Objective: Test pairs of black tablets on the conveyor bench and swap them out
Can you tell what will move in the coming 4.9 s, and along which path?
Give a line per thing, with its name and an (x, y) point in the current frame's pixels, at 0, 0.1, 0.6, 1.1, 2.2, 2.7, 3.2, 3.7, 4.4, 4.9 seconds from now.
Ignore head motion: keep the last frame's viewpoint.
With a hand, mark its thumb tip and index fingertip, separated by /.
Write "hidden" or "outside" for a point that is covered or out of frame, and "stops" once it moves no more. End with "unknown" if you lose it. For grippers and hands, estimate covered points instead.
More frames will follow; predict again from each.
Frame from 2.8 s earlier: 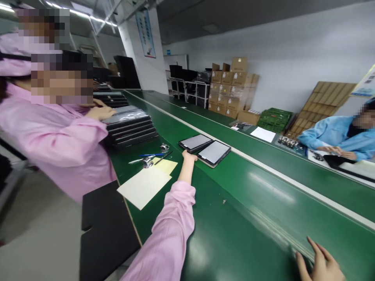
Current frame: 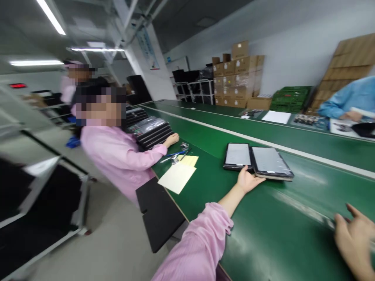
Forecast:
black tablet: (238, 155) (239, 160) (258, 206) (256, 224) (250, 220) (256, 220) (256, 220) (252, 223) (253, 226) (255, 227)
black tablet: (271, 162) (275, 167) (326, 258) outside outside outside stops
left hand: (247, 166)/(257, 166) (253, 173)/(264, 174) (265, 244)/(290, 269) outside outside (258, 257)/(252, 236) (241, 224)/(238, 207) (235, 212)/(236, 188) (236, 206)/(235, 189) (252, 190)/(250, 179)

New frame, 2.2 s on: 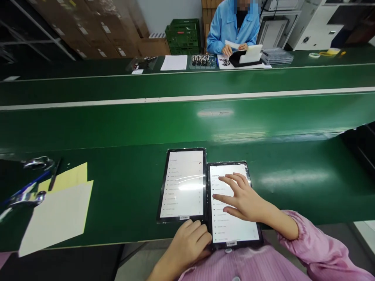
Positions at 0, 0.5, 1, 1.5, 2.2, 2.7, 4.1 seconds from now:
black tablet: (233, 205) (238, 187) stops
left hand: (212, 239)/(204, 243) (192, 211)/(184, 199) (171, 200)/(165, 185) (167, 190)/(160, 167) (167, 183)/(161, 167) (172, 160)/(169, 149) (201, 154)/(202, 146)
right hand: (221, 208)/(214, 196) (236, 194)/(232, 190) (246, 202)/(237, 191) (258, 197)/(248, 181) (232, 195)/(228, 184) (260, 148)/(247, 144) (252, 156)/(241, 159)

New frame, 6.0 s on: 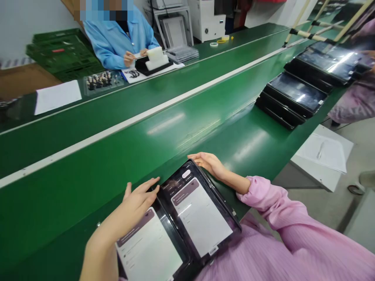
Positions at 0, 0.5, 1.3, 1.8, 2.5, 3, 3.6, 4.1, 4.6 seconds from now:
black tablet: (149, 250) (151, 251) (151, 250) (148, 251) (147, 260) (144, 262) (142, 260) (141, 269) (141, 269)
black tablet: (199, 211) (201, 207) (204, 206) (203, 205) (205, 202) (206, 203) (205, 203) (199, 212) (206, 204)
left hand: (159, 192)/(164, 195) (145, 198)/(151, 178) (152, 210)/(153, 180) (160, 228)/(157, 185) (165, 231)/(165, 205) (152, 207)/(162, 199) (128, 227)/(138, 201) (121, 230)/(127, 212) (165, 208)/(162, 193)
right hand: (200, 152)/(192, 160) (193, 167)/(191, 173) (198, 175)/(194, 149) (205, 196)/(192, 159) (211, 180)/(210, 173) (211, 179)/(208, 169) (212, 178)/(209, 166) (187, 212)/(179, 211) (203, 167)/(200, 163)

